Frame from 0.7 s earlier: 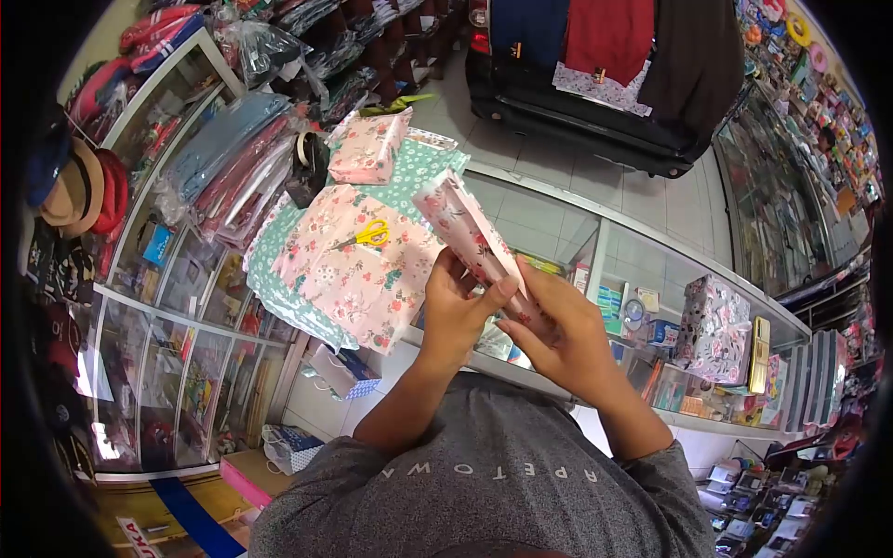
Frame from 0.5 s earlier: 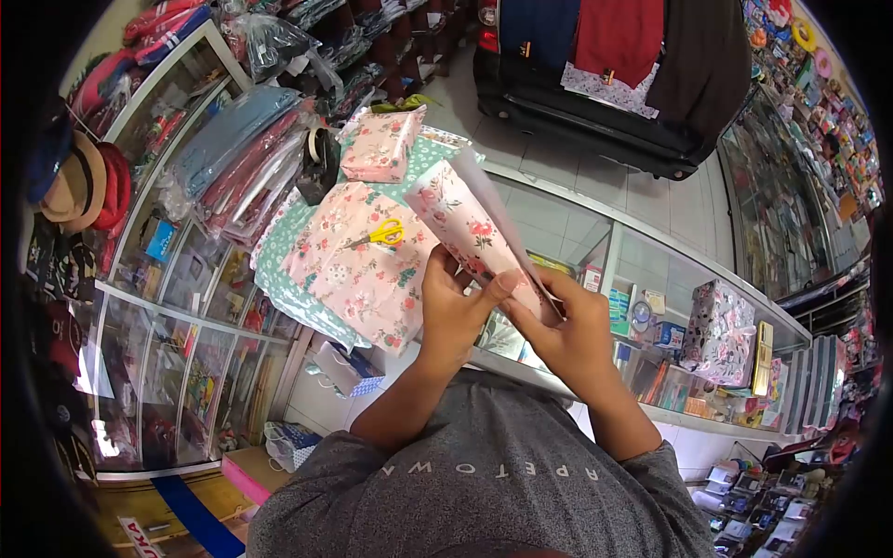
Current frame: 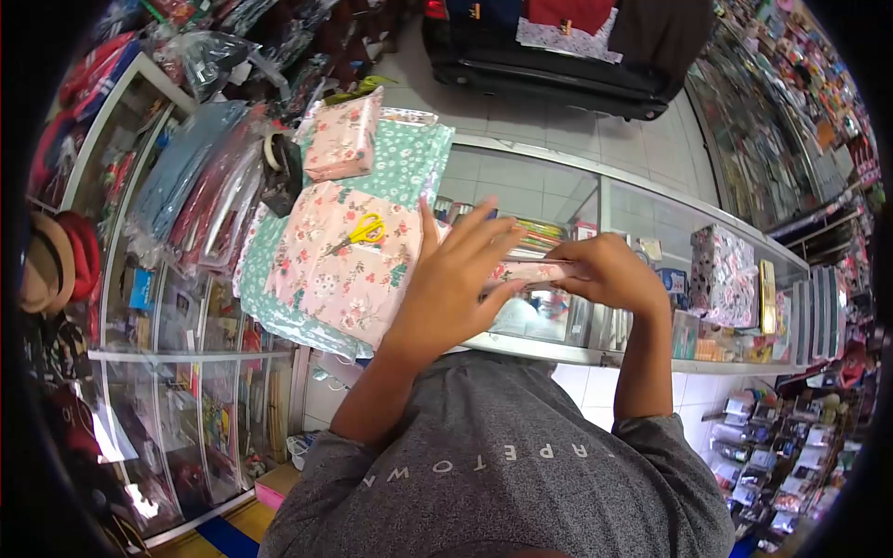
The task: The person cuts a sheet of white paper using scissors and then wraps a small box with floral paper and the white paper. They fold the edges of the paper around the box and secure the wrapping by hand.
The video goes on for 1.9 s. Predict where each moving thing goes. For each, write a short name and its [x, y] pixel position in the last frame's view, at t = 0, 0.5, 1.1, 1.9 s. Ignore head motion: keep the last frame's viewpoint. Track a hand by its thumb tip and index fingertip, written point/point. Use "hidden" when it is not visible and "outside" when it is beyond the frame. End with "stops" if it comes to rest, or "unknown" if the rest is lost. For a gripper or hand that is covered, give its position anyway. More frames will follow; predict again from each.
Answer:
slim box wrapped in pink floral paper: [500, 266] [527, 264] [510, 268] [534, 270]
left hand: [513, 282]/[513, 231] [532, 274]/[538, 252] [487, 281]/[485, 247] [526, 284]/[528, 269]

